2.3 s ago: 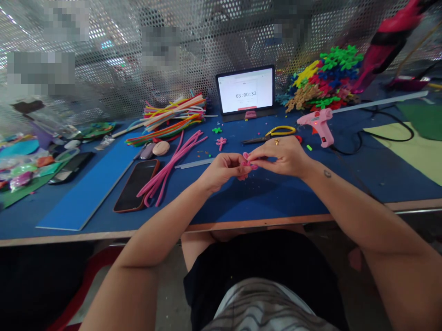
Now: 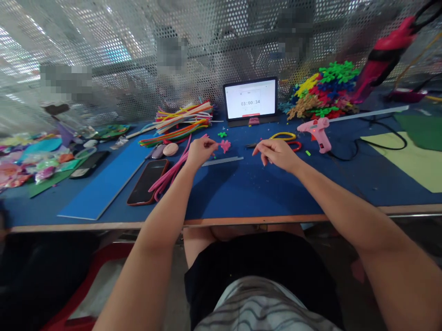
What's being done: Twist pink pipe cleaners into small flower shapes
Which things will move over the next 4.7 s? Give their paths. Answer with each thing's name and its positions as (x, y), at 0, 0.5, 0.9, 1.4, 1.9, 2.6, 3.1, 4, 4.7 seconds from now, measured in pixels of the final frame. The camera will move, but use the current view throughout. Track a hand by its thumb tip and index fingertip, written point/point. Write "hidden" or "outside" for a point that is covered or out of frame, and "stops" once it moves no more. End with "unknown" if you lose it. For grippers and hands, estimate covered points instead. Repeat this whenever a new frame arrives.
pink pipe cleaner: hidden hidden (194, 149) (198, 168) (253, 166) (249, 166) (254, 157) (246, 176) (258, 163)
left hand: (218, 145)/(217, 147) (187, 139)/(186, 139) (198, 148)/(200, 149) (241, 153)/(242, 155) (235, 156)/(224, 163) (265, 196)/(253, 195) (259, 168)/(251, 151) (258, 161)/(255, 185) (262, 164)/(261, 179)
right hand: (256, 146)/(254, 157) (256, 148)/(254, 157) (255, 150)/(254, 159) (260, 138)/(246, 146) (289, 112)/(265, 130) (244, 162)/(233, 170) (259, 145)/(244, 148) (253, 153)/(237, 154) (269, 132)/(253, 147)

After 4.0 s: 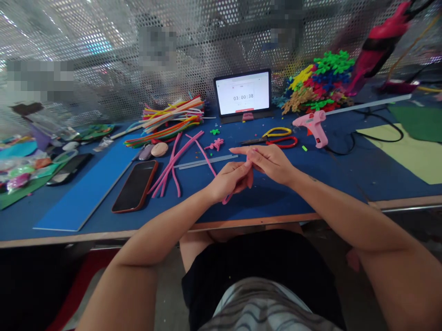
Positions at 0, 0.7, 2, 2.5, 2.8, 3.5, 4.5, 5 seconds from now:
pink pipe cleaner: (240, 177) (253, 162) (244, 181) (238, 179) (251, 159) (266, 151) (244, 158) (228, 165)
left hand: (253, 159)/(250, 186) (258, 163)/(257, 178) (254, 156)/(257, 174) (254, 161)/(253, 172) (252, 162)/(247, 174) (257, 172)/(254, 178) (228, 141)/(241, 147) (232, 143)/(236, 148)
right hand: (247, 151)/(230, 153) (263, 128)/(247, 145) (249, 143)/(235, 154) (249, 141)/(241, 161) (261, 126)/(261, 150) (293, 96)/(280, 128) (241, 181)/(246, 180) (234, 192)/(226, 190)

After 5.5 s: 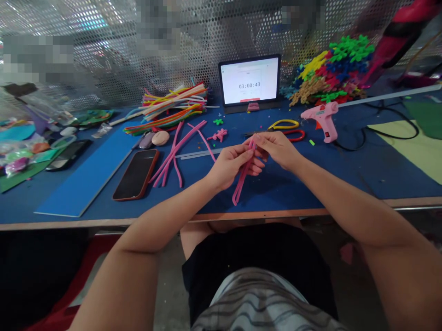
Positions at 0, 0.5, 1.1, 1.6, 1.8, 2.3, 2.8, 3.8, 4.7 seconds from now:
pink pipe cleaner: (244, 171) (263, 148) (269, 144) (266, 143) (267, 143) (268, 141) (269, 140) (273, 145) (275, 145)
left hand: (255, 149)/(259, 154) (265, 163)/(269, 165) (267, 171)/(276, 167) (262, 163)/(270, 163) (262, 165)/(269, 166) (263, 167)/(268, 169) (264, 166)/(267, 171) (270, 173)/(265, 180) (271, 175)/(266, 183)
right hand: (253, 134)/(248, 150) (276, 108)/(267, 128) (278, 104)/(269, 124) (271, 115)/(276, 128) (273, 112)/(280, 125) (279, 102)/(285, 122) (280, 100)/(281, 119) (279, 106)/(281, 118) (277, 111)/(277, 112)

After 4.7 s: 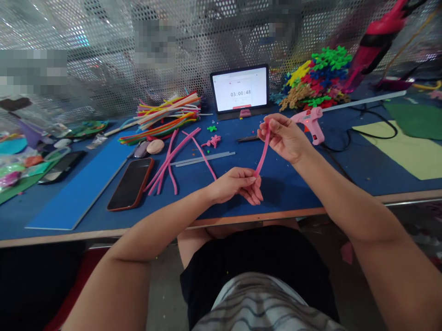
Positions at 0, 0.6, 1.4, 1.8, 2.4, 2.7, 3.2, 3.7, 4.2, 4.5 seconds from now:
pink pipe cleaner: (264, 150) (264, 154) (261, 149) (260, 152) (249, 168) (256, 160) (258, 159) (261, 136) (262, 127) (266, 125)
left hand: (262, 179)/(258, 187) (262, 180)/(259, 187) (258, 173)/(257, 180) (258, 173)/(261, 177) (258, 167)/(257, 175) (262, 177)/(261, 179) (260, 185)/(266, 177) (249, 162)/(255, 161) (250, 163)/(254, 163) (243, 160)/(242, 160)
right hand: (264, 118)/(264, 119) (266, 117)/(261, 129) (268, 113)/(256, 126) (266, 113)/(254, 127) (250, 133)/(242, 145) (259, 120)/(254, 138) (265, 112)/(258, 131) (272, 108)/(260, 123) (243, 146)/(258, 162) (246, 140)/(259, 159)

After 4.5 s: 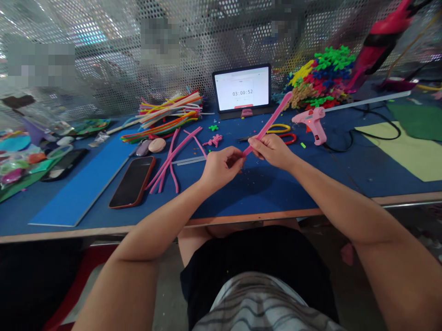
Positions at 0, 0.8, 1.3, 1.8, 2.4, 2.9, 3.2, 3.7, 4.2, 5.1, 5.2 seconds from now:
pink pipe cleaner: (269, 124) (269, 123) (272, 122) (271, 124) (272, 123) (273, 124) (274, 124) (264, 129) (257, 146) (238, 157) (236, 158)
left hand: (244, 159)/(244, 159) (244, 160)/(247, 154) (248, 165)/(248, 161) (250, 163)/(245, 166) (249, 162)/(247, 168) (242, 160)/(233, 172) (244, 162)/(232, 176) (247, 161)/(246, 171) (251, 162)/(248, 169) (244, 155)/(242, 164) (241, 154)/(240, 164)
right hand: (248, 139)/(261, 159) (248, 138)/(262, 158) (251, 134)/(265, 156) (248, 141)/(263, 159) (246, 143)/(261, 161) (248, 140)/(263, 160) (248, 140)/(262, 160) (242, 153)/(253, 166) (255, 131)/(263, 151) (249, 143)/(247, 157) (249, 145)/(245, 146)

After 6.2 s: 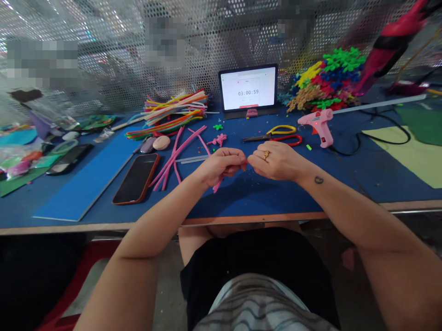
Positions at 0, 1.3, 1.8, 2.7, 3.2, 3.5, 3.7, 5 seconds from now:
pink pipe cleaner: (233, 167) (230, 175) (236, 168) (246, 160) (249, 167) stops
left hand: (248, 161)/(242, 168) (252, 161)/(250, 172) (242, 163)/(241, 173) (244, 164)/(241, 175) (256, 162)/(255, 165) (258, 161)/(250, 158) (258, 160)/(245, 156) (246, 145)/(238, 152)
right hand: (251, 162)/(257, 169) (256, 158)/(251, 164) (251, 162)/(255, 170) (245, 155)/(258, 168) (253, 141)/(268, 160) (251, 147)/(254, 156) (249, 156)/(252, 157) (242, 156)/(244, 159)

